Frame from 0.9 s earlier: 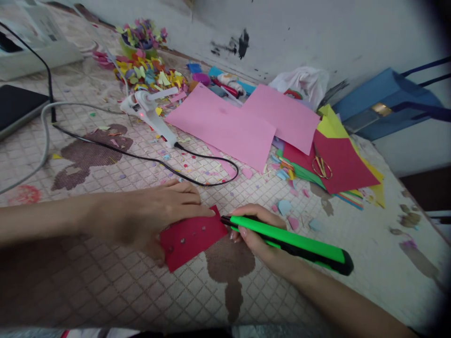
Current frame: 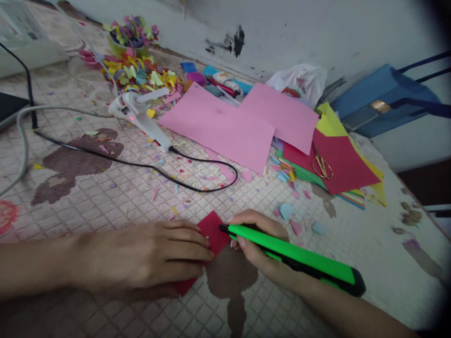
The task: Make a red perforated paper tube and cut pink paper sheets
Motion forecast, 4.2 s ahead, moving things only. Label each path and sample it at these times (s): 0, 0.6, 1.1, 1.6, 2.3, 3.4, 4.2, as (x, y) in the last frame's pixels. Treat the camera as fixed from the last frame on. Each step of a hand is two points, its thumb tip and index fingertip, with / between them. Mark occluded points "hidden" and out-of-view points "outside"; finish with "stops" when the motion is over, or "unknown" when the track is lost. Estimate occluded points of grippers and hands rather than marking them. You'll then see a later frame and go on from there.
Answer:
left hand: (189, 282)/(211, 285) (188, 283)/(208, 282) (191, 282)/(211, 284) (195, 285)/(214, 280) stops

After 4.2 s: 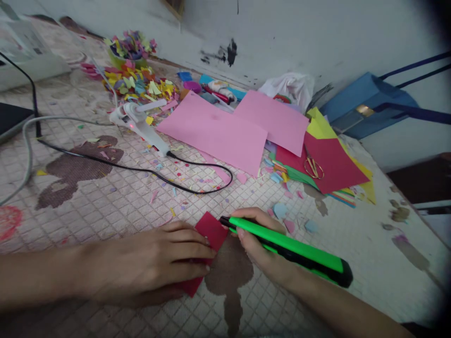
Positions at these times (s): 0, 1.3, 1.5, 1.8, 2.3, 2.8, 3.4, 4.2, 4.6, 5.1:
green and black utility knife: (288, 249) (278, 249) (276, 251) (272, 251) stops
left hand: (193, 284)/(215, 279) (200, 285)/(225, 272) (199, 285)/(225, 271) (198, 285)/(222, 269) (199, 289)/(222, 269) (200, 286)/(224, 268) (201, 292)/(223, 269) (203, 289)/(226, 266) (204, 288)/(228, 268) (205, 293)/(229, 269)
right hand: (240, 229)/(232, 221) (232, 230)/(224, 219) (229, 234)/(219, 221) (228, 233)/(218, 221) (227, 234)/(217, 222) (229, 231)/(219, 220) stops

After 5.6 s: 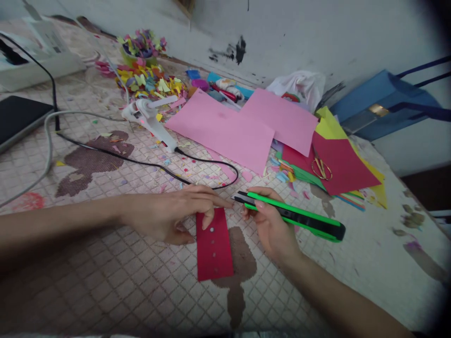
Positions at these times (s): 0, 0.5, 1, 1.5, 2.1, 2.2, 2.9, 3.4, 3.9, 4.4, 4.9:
green and black utility knife: (290, 215) (292, 215) (293, 241) (281, 257) (273, 236) (272, 237) (272, 240) (270, 239) (277, 247) (272, 247) (271, 251)
left hand: (194, 233)/(205, 234) (196, 238)/(214, 221) (199, 242)/(213, 220) (196, 236)/(213, 215) (196, 238)/(210, 224) (196, 237)/(215, 219) (196, 232)/(217, 218) (196, 232)/(217, 219) (196, 232)/(216, 217) (196, 230)/(216, 217) (197, 240)/(215, 221)
right hand: (255, 201)/(252, 194) (257, 200)/(253, 192) (247, 226)/(243, 213) (229, 237)/(218, 226) (226, 230)/(215, 220) (228, 229)/(216, 221) (227, 231)/(215, 221) (227, 231)/(213, 225) (229, 234)/(218, 221) (228, 233)/(214, 223) (225, 234)/(211, 225)

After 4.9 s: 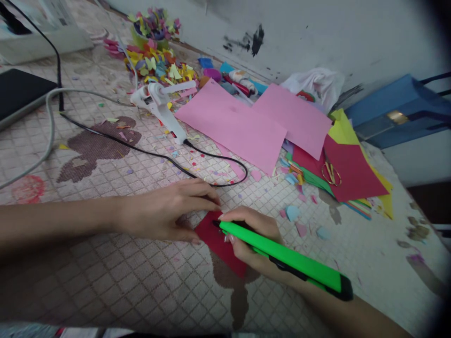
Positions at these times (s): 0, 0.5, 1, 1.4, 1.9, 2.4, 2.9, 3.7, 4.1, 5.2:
red perforated paper strip: (223, 242) (228, 234) (225, 232) (225, 233) (225, 233) (226, 232) stops
green and black utility knife: (284, 256) (308, 268) (288, 254) (287, 255) (285, 256) (290, 257) (288, 258) (292, 257) (290, 258) (287, 241)
left hand: (204, 237)/(224, 219) (204, 238)/(223, 211) (204, 238)/(225, 214) (206, 237)/(227, 214) (206, 235)/(224, 214) (207, 238)/(222, 219) (207, 237)/(222, 218) (211, 251)/(221, 217) (208, 246)/(220, 216) (209, 247)/(222, 217)
right hand: (233, 234)/(220, 223) (245, 235)/(237, 221) (238, 234)/(228, 223) (237, 233)/(227, 222) (235, 235)/(224, 224) (237, 234)/(227, 224) (236, 234)/(227, 224) (239, 236)/(232, 223) (236, 236)/(229, 225) (241, 227)/(233, 218)

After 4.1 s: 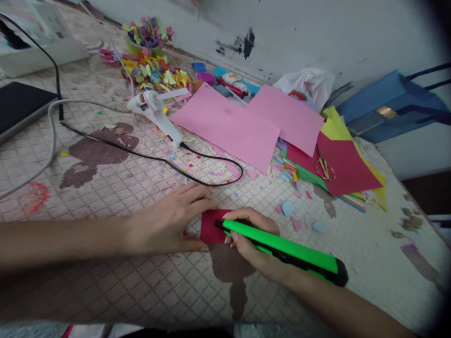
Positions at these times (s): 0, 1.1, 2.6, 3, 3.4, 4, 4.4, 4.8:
green and black utility knife: (283, 250) (279, 234) (305, 227) (299, 213) (323, 209) (311, 227) (293, 266) (288, 262)
left hand: (207, 244)/(217, 214) (207, 244)/(218, 215) (206, 238)/(221, 213) (207, 241)/(221, 217) (205, 241)/(217, 227) (206, 236)/(220, 220) stops
right hand: (232, 233)/(225, 222) (236, 223)/(229, 216) (282, 258)/(259, 252) (264, 226)/(251, 219) (275, 219)/(263, 211) (259, 215)/(252, 204) (240, 237)/(227, 232) (235, 241)/(225, 231)

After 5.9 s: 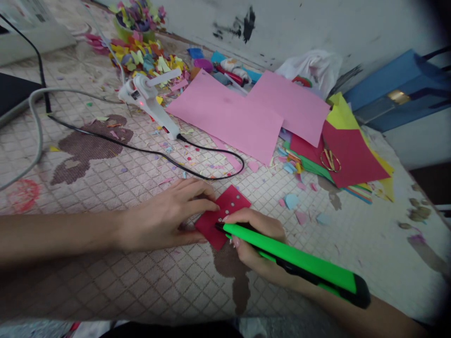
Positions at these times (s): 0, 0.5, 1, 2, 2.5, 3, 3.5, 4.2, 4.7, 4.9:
green and black utility knife: (294, 262) (298, 239) (323, 237) (300, 274) (294, 270) (293, 270) (298, 266) (295, 267) (292, 267) (293, 271)
left hand: (209, 235)/(220, 217) (207, 235)/(219, 216) (202, 233)/(221, 211) (199, 235)/(224, 209) (199, 235)/(225, 209) (200, 236)/(225, 210) (201, 236)/(226, 213) stops
right hand: (235, 237)/(225, 227) (244, 224)/(236, 216) (261, 214)/(255, 203) (239, 241)/(227, 232) (233, 237)/(224, 230) (233, 238)/(224, 230) (238, 236)/(226, 229) (240, 239)/(226, 231) (238, 239)/(223, 231) (236, 239)/(221, 231)

